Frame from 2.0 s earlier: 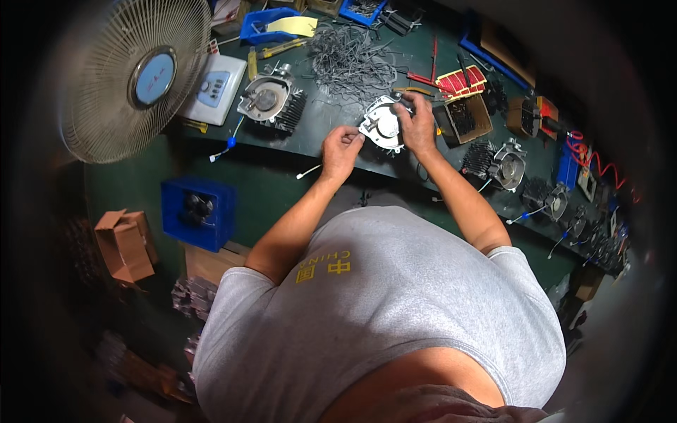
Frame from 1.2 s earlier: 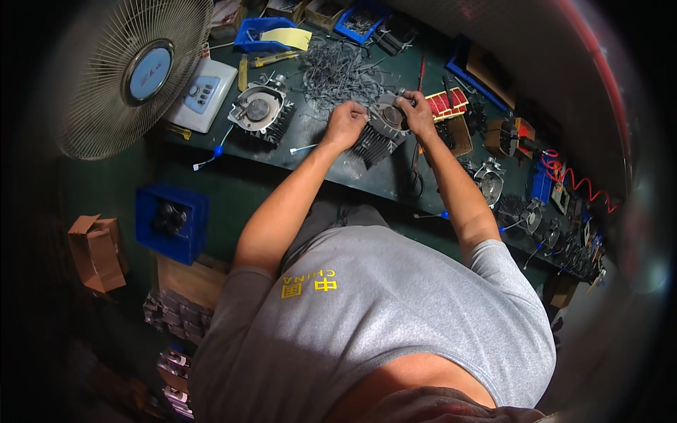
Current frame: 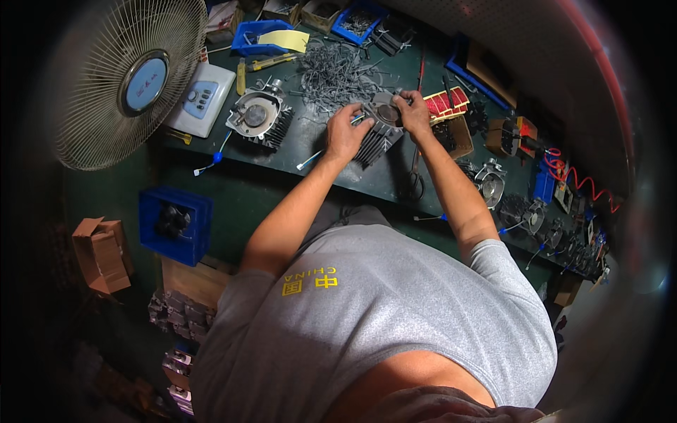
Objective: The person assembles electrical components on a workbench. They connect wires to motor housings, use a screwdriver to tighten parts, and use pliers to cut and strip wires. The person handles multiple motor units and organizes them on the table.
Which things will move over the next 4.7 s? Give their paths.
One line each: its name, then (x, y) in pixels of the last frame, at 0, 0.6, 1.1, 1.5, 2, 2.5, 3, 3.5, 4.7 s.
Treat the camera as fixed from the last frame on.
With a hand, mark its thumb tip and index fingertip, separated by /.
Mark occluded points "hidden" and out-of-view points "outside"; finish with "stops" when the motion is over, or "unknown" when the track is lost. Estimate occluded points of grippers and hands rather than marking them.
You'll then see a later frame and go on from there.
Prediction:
finned metal motor housing: (382, 125) (377, 126) (370, 133) (372, 137) (373, 143) stops
wire with blue ball and white connector: (320, 153) (316, 158) (325, 165) (328, 174) (319, 190) (332, 186) (330, 184) (329, 182) (289, 179)
left hand: (371, 121)/(360, 105) (358, 126)/(353, 112) (343, 133)/(345, 141) (345, 140)/(349, 149) (347, 152)/(343, 154) (339, 153)/(340, 158) (336, 154)/(333, 156) (340, 152)/(341, 156) (245, 135)/(237, 124)
right hand: (394, 98)/(402, 95) (388, 97)/(396, 93) (380, 106)/(389, 99) (383, 114)/(391, 107) (384, 124)/(393, 116) (378, 126)/(385, 116) (377, 126)/(384, 116) (380, 125)/(388, 116) (281, 131)/(286, 109)

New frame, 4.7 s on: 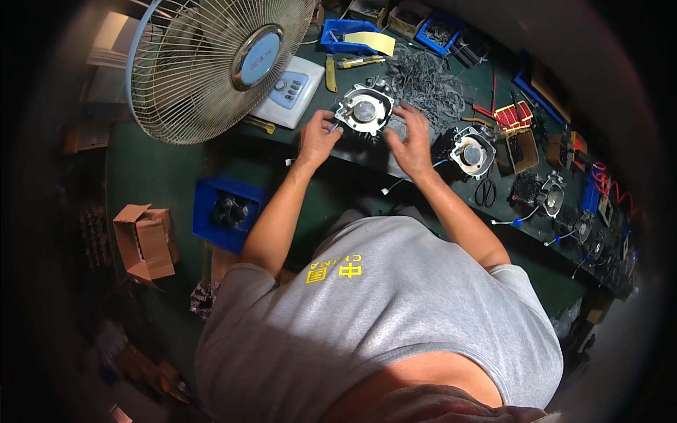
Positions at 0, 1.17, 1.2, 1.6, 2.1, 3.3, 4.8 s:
wire with blue ball and white connector: (317, 140) (316, 138) (316, 139) (325, 154) (293, 168) (329, 132) hidden
right hand: (389, 131)/(395, 110) (356, 135)/(361, 105) stops

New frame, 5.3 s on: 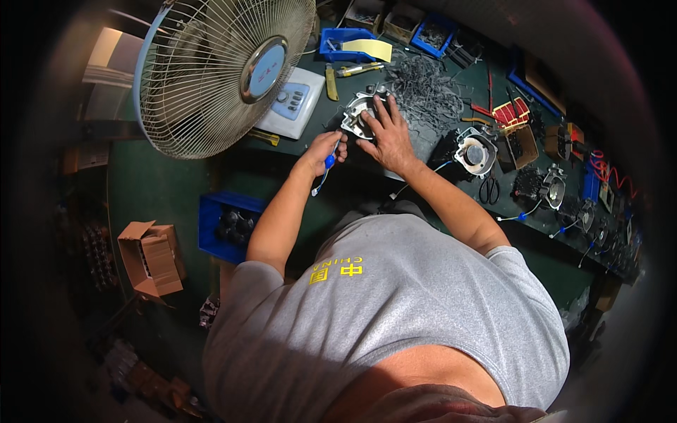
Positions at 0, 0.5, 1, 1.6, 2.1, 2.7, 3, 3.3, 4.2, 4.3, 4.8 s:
wire with blue ball and white connector: (329, 162) (323, 183) (322, 190) (333, 167) (320, 186) (333, 183) (336, 187) (333, 186) (334, 188) (335, 190) (337, 194)
left hand: (339, 131)/(346, 140) (346, 135)/(339, 138) (347, 135)/(339, 134) (344, 135)/(347, 146) (321, 147)/(330, 159) (347, 146)/(347, 147) (345, 146)/(348, 150) (348, 153)/(347, 157) (353, 158)/(350, 159) stops
right hand: (361, 142)/(365, 113) (362, 142)/(365, 113) (362, 141)/(366, 113) (362, 141)/(365, 112) (364, 140)/(368, 110) (354, 130)/(348, 134) (356, 133)/(349, 137) (357, 133)/(350, 137) (361, 136)/(357, 142) (362, 136)/(357, 142) (358, 147)/(361, 153)

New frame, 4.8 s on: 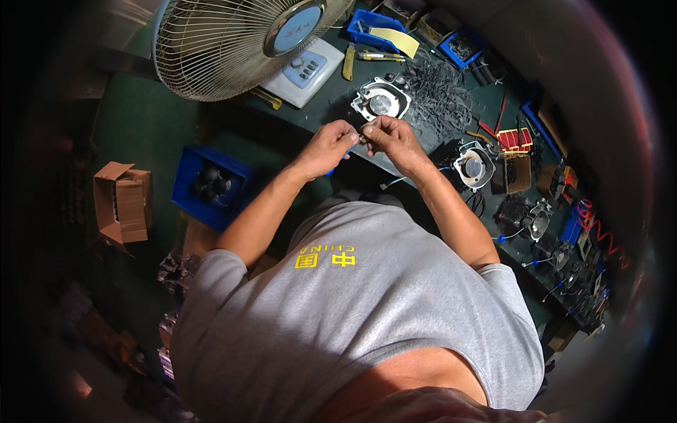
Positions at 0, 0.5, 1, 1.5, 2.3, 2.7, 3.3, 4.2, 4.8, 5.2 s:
wire with blue ball and white connector: (330, 170) (351, 140) (354, 142) (356, 141) (355, 129) (335, 122) (315, 150) (321, 138) (324, 139) (341, 119)
left hand: (357, 138)/(355, 141) (360, 141)/(358, 137) (359, 138)/(356, 133) (358, 137)/(357, 139) (353, 131)/(352, 134) (335, 125)/(334, 127) (345, 118)/(343, 122) (349, 116)/(345, 119) (345, 112)/(346, 122) (348, 118)/(340, 114)
right hand: (365, 129)/(366, 135) (368, 128)/(369, 136) (366, 123)/(368, 133) (368, 120)/(369, 130) (379, 117)/(379, 121) (388, 99)/(414, 82) (385, 102)/(409, 82) stops

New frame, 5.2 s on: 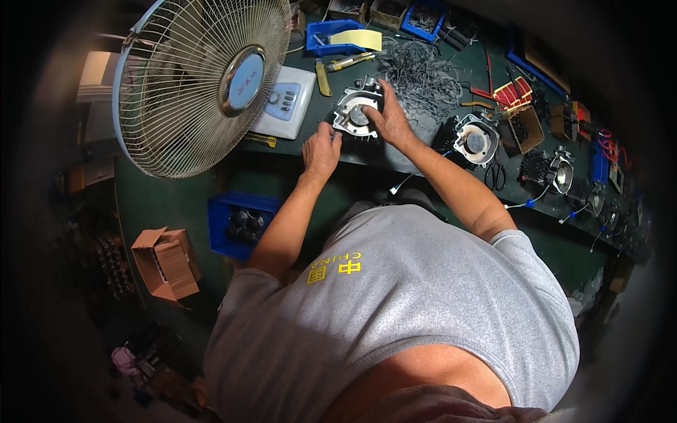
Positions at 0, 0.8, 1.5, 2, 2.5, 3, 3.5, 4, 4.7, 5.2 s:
wire with blue ball and white connector: (332, 139) (330, 140) (329, 142) (315, 146) (342, 151) (352, 163) (329, 160) stops
left hand: (338, 134)/(330, 134) (339, 134)/(335, 135) (341, 139)/(331, 135) (319, 163)/(326, 170) (341, 166)/(347, 170) (349, 172)/(353, 176) (297, 154)/(303, 156) (306, 212)/(310, 213) (358, 206)/(358, 205) (372, 207)/(371, 206)

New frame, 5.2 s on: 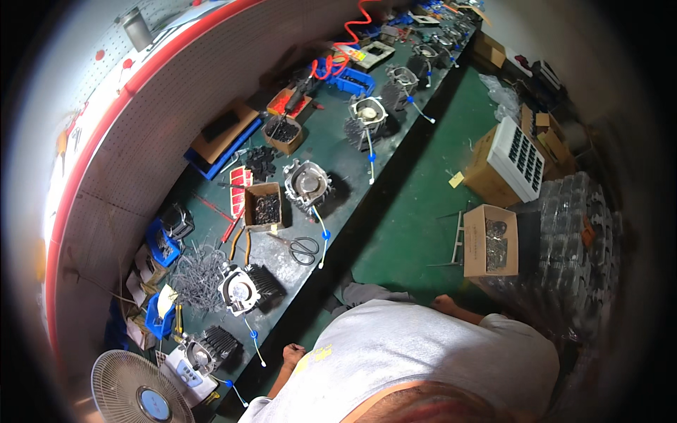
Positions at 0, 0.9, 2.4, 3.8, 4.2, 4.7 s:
small silver wrench: hidden hidden hidden (327, 353) (253, 402) (204, 394)
left hand: (303, 352)/(301, 352) (390, 178)/(391, 177) (321, 98)/(317, 97) (320, 348)/(320, 342) (241, 398)/(243, 390) (198, 384)/(204, 383)
right hand: (427, 306)/(431, 307) (460, 255)/(461, 259) (465, 190)/(468, 194) (320, 319)/(317, 323) (233, 355)/(222, 352) (215, 359)/(183, 352)

